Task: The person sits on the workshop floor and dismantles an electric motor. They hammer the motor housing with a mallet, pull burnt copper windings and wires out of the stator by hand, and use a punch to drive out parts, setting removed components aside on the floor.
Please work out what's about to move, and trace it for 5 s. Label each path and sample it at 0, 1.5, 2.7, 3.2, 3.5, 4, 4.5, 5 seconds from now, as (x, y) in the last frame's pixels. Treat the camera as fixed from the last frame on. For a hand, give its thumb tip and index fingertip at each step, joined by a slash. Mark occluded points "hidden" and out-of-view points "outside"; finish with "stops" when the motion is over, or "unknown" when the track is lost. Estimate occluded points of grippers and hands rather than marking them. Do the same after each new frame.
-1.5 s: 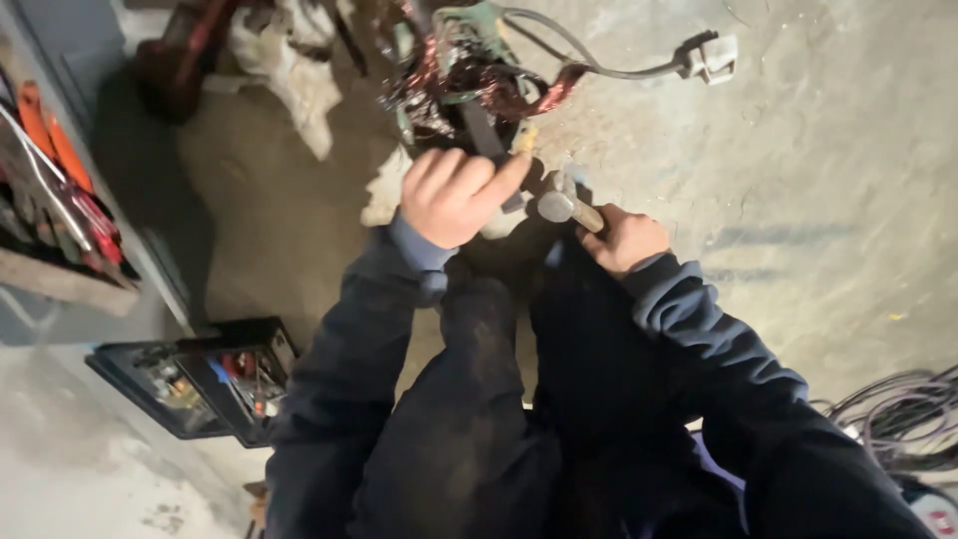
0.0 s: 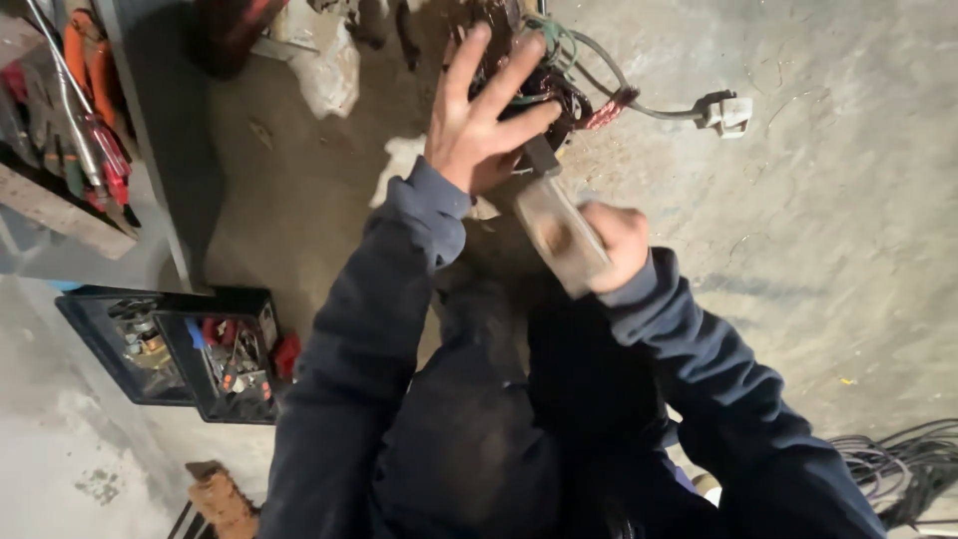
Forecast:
short sledge hammer with wooden handle: (569, 235) (585, 227) (602, 253) (628, 251) (593, 242) (640, 299) (561, 188) (635, 201)
flat steel chisel: (537, 150) (516, 104) (501, 203) (525, 157) (515, 156) (523, 135) (480, 77) (332, 141)
left hand: (514, 118)/(546, 104) (500, 102)/(531, 71) (508, 207)/(533, 176) (535, 127)/(536, 104) (533, 129)/(531, 97) (520, 114)/(515, 80) (484, 83)/(497, 56) (379, 134)/(383, 124)
right hand: (553, 240)/(573, 237) (565, 233)/(572, 216) (584, 263)/(603, 263) (605, 265)/(612, 256) (576, 245)/(581, 225) (583, 245)/(581, 227) (573, 213)/(578, 207) (623, 220)/(636, 214)

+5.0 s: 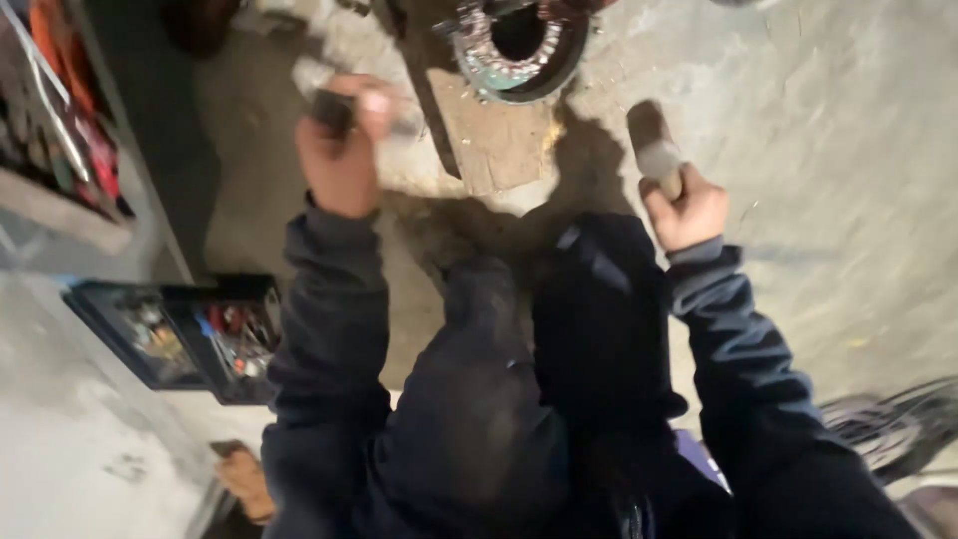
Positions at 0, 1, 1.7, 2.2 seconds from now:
bundle of burnt copper windings: hidden (446, 32) outside hidden
grey power cord with white plug: (695, 37) outside hidden hidden
left hand: (383, 98)/(386, 87) outside outside (477, 12)/outside
right hand: (646, 184)/(659, 177) (499, 108)/(515, 98) (564, 42)/(573, 84) (517, 38)/(568, 42)

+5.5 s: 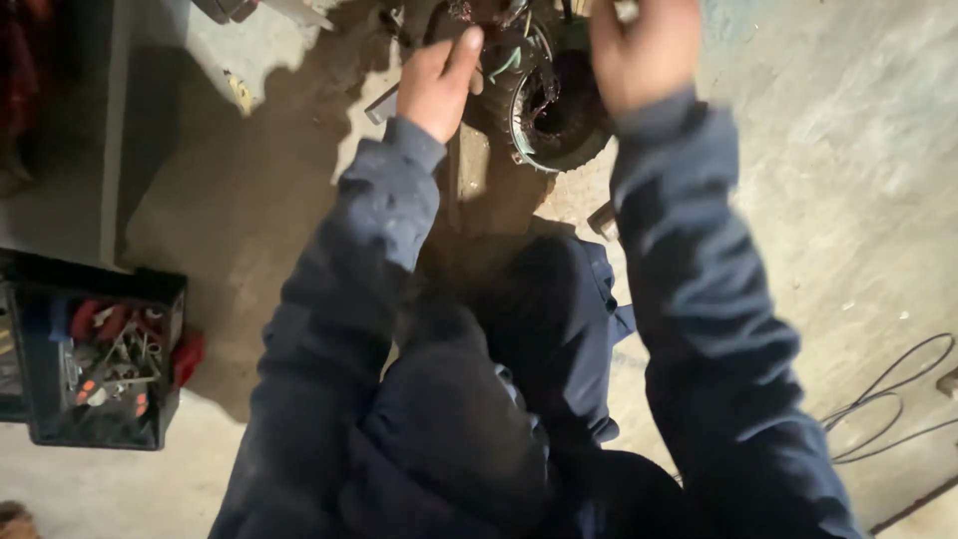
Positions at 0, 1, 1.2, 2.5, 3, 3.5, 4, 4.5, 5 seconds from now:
short sledge hammer with wooden handle: (608, 222) (608, 222) (608, 222) (635, 266) (696, 307) (856, 369) (691, 287) (625, 286) (637, 279)
flat steel chisel: (386, 103) (427, 96) (418, 73) (624, 154) (652, 187) (661, 159) (647, 146) (641, 236) (643, 196)
bundle of burnt copper windings: (472, 30) (541, 47) stops
left hand: (480, 36)/(476, 76) (415, 115)/(414, 72) (395, 104)/(397, 69) (654, 217)/(680, 205) (648, 164)/(656, 145) (664, 141)/(671, 112) (631, 111)/(664, 83) (632, 219)/(662, 205) (637, 180)/(662, 165)

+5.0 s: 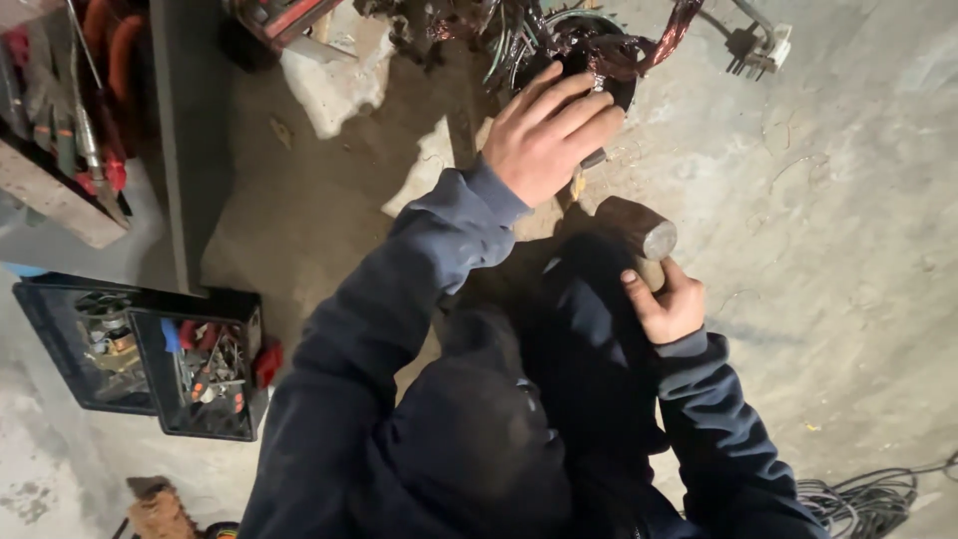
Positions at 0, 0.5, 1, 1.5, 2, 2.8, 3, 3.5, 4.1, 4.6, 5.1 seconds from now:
short sledge hammer with wooden handle: (644, 249) (781, 272) (722, 247) (693, 221) (710, 202) stops
flat steel chisel: (587, 150) (596, 113) (425, 72) (382, 46) (344, 22) (433, 22) (433, 72) (415, 84) (408, 117) (505, 224) hidden
green motor housing with stator: (573, 72) (573, 72) (573, 72) (573, 72) (573, 72) (573, 72) (573, 72) (556, 19) (560, 22) (583, 33) (595, 28)
bundle of burnt copper windings: (457, 24) (457, 24) (457, 24) (457, 24) (457, 24) outside (445, 14) (442, 38) (452, 54) (529, 112) outside
grey power cord with white plug: (756, 27) (756, 27) (756, 27) (756, 27) (756, 27) (756, 27) (756, 27) (756, 27) (756, 27) (756, 27) outside
left hand: (594, 135)/(616, 113) (584, 86)/(619, 63) (488, 76)/(491, 57) (514, 36)/outside (385, 26)/outside (465, 11)/(461, 16) (469, 63)/(448, 29) (440, 77)/(433, 61) (438, 100)/(433, 94) (545, 201)/(527, 151) (562, 75)/(527, 32)
right hand: (628, 274)/(642, 263) (657, 226)/(669, 233) (696, 261)/(693, 269) (667, 215)/(691, 192) (570, 129)/(591, 107) (616, 95)/(619, 123) (568, 132)/(565, 130) (531, 96)/(544, 70) (532, 91)/(537, 74) (565, 73)/(570, 44) outside/(724, 16)

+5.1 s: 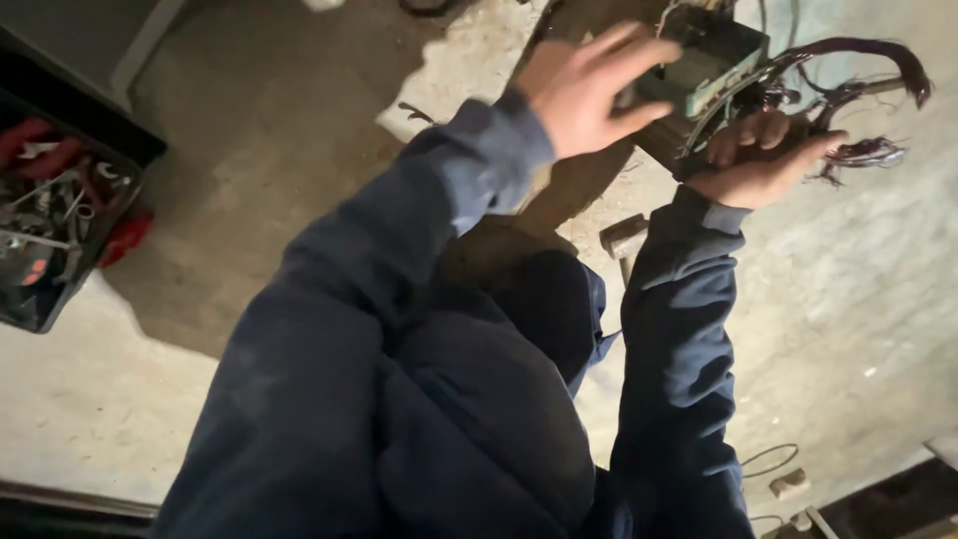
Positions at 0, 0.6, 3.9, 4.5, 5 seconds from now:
green motor housing with stator: (700, 87) (685, 99) (626, 115) stops
bundle of burnt copper windings: (838, 105) (861, 131) outside stops
grey power cord with white plug: (786, 30) hidden outside stops
left hand: (663, 107)/(668, 49) (625, 161)/(613, 146) outside (659, 195)/(718, 184) (636, 195)/(670, 188)
right hand: (846, 147)/(770, 145) (883, 172)/(815, 169) (760, 139)/(752, 137) (626, 188)/(650, 172) (604, 251)/(630, 241)

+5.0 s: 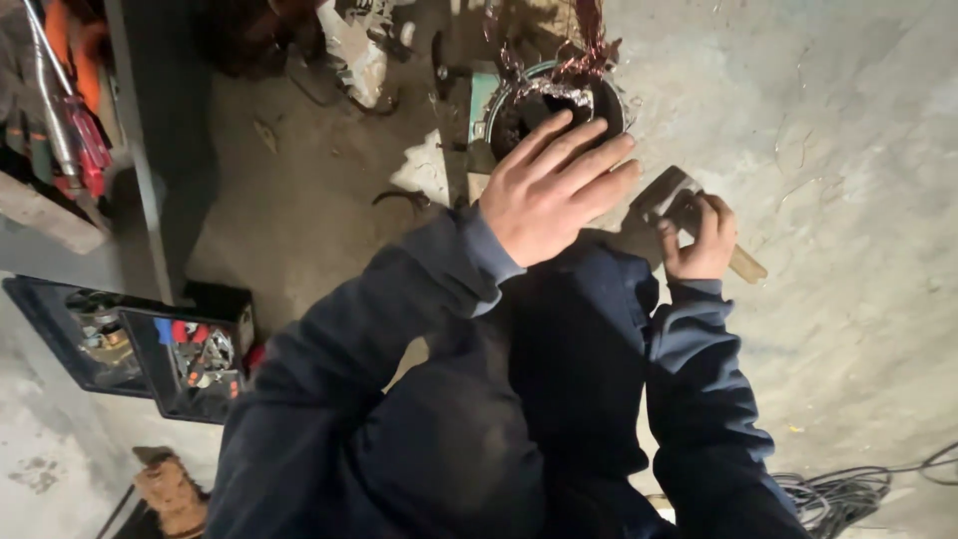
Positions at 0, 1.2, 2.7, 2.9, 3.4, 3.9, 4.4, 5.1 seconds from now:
short sledge hammer with wooden handle: (698, 223) (809, 454) (701, 287) (724, 295) (688, 300) (703, 362) (739, 449) (673, 326)
flat steel chisel: hidden (599, 199) (534, 134) (535, 137) (557, 141) (567, 190) (588, 184) (568, 154)
left hand: (602, 190)/(632, 166) (622, 181)/(629, 134) (596, 197)/(623, 185) (588, 209)/(615, 207) (582, 220)/(599, 228) (581, 188)/(609, 189) (594, 172)/(643, 154) (619, 243)/(641, 252)
right hand: (670, 219)/(695, 196) (641, 279)/(646, 261) (663, 305)/(660, 309) (672, 309)/(671, 302) (649, 310)/(663, 291) (659, 316)/(661, 306) (648, 323)/(661, 305) (646, 337)/(647, 335)

